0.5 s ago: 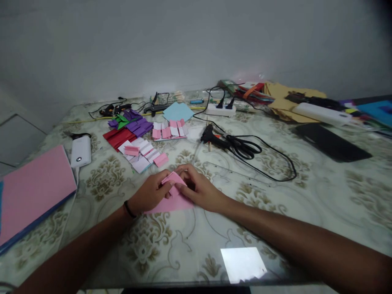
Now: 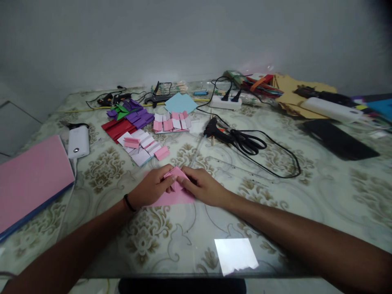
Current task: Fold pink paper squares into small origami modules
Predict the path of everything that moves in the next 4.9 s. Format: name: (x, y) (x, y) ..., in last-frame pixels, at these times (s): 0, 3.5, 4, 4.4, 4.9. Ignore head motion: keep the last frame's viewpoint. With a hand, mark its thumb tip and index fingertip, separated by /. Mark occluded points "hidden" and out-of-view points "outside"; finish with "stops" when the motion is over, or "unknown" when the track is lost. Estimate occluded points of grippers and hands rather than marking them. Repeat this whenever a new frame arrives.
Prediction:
small folded pink paper: (176, 177) (156, 175) stops
left hand: (176, 177)/(172, 183) (158, 176)/(155, 179) (157, 176)/(155, 179) (158, 172)/(154, 177) (158, 175)/(155, 176)

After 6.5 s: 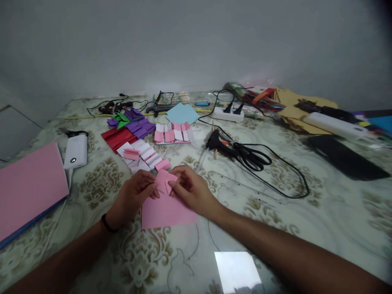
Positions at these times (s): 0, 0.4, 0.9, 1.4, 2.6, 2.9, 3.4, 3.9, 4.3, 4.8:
left hand: (158, 184)/(155, 182) (158, 184)/(155, 181) (156, 184)/(154, 182) (157, 185)/(154, 184) (156, 188)/(160, 183) (159, 191)/(162, 189) (158, 191)/(158, 192) (157, 193)/(155, 192) (155, 192)/(155, 189) (154, 193)/(155, 195)
right hand: (169, 183)/(169, 175) (169, 183)/(169, 175) (169, 183)/(169, 176) (169, 185)/(165, 176) (168, 188)/(165, 173) (165, 192)/(162, 186) (173, 194)/(167, 192) (169, 194)/(167, 187) (170, 194)/(169, 190) (173, 194)/(167, 190)

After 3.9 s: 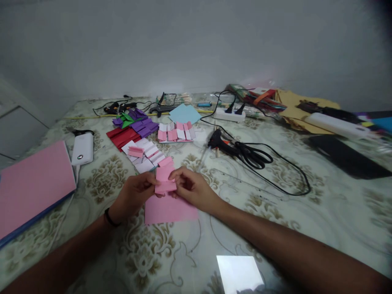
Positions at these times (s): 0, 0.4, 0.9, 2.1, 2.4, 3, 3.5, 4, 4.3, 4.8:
left hand: (161, 187)/(159, 187) (159, 186)/(159, 184) (158, 187)/(159, 189) (162, 181)/(161, 184) (164, 183)/(163, 193) (166, 187)/(162, 197) (164, 186)/(161, 197) (165, 190)/(165, 197) (164, 186)/(164, 197) (163, 185)/(162, 199)
right hand: (172, 189)/(170, 181) (173, 189)/(173, 185) (176, 189)/(170, 185) (169, 185)/(178, 178) (168, 185)/(169, 172) (168, 188)/(173, 192) (166, 190)/(177, 194) (167, 191)/(168, 196) (167, 191)/(173, 200) (166, 193)/(175, 203)

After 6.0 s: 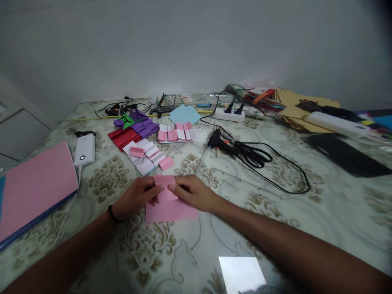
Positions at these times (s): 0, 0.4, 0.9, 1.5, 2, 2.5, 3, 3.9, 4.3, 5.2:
small folded pink paper: (165, 186) (164, 188) (159, 179) (167, 181) (168, 181) (167, 182) (168, 185) (167, 186) (168, 182) (168, 181)
left hand: (164, 186)/(159, 199) (165, 189)/(163, 199) (156, 178)/(152, 193) (161, 182)/(160, 177) (159, 184)/(162, 185) (164, 183)/(164, 177) (166, 184)/(164, 187) (166, 186)/(162, 190) (163, 185)/(164, 184) (163, 185)/(162, 183)
right hand: (168, 187)/(175, 197) (167, 193)/(170, 201) (171, 192)/(167, 176) (170, 180)/(173, 180) (174, 182)/(171, 182) (169, 184)/(167, 179) (167, 187)/(168, 186) (167, 188)/(172, 191) (173, 188)/(171, 186) (170, 193)/(169, 191)

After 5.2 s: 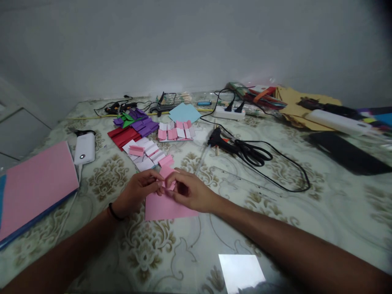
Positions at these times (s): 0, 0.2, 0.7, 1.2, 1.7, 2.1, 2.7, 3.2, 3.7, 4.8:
left hand: (163, 184)/(162, 182) (164, 183)/(161, 177) (165, 181)/(164, 173) (166, 183)/(165, 191) (166, 184)/(163, 194) (167, 188)/(163, 201) (166, 185)/(165, 192) (165, 185)/(165, 191) (165, 187)/(165, 194) (165, 184)/(159, 179)
right hand: (170, 192)/(169, 190) (169, 186)/(166, 183) (170, 182)/(169, 176) (169, 183)/(176, 189) (168, 184)/(176, 191) (167, 188)/(171, 195) (168, 187)/(171, 197) (166, 189)/(171, 197) (166, 192)/(174, 200) (171, 181)/(171, 173)

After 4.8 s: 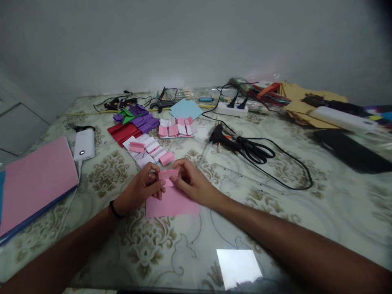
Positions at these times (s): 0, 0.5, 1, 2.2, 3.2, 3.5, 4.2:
small folded pink paper: (168, 177) (167, 179) (164, 175) (166, 177) (164, 182) (164, 183) (166, 185)
left hand: (166, 181)/(159, 175) (165, 181)/(162, 177) (160, 176)/(160, 175) (165, 178)/(157, 184) (164, 177)/(163, 179) (164, 178)/(164, 181) (166, 179)/(165, 181)
right hand: (172, 178)/(172, 170) (172, 180)/(167, 180) (175, 179)/(166, 179) (167, 181)/(179, 184) (166, 188)/(166, 183) (166, 188)/(166, 183) (169, 180)/(169, 184)

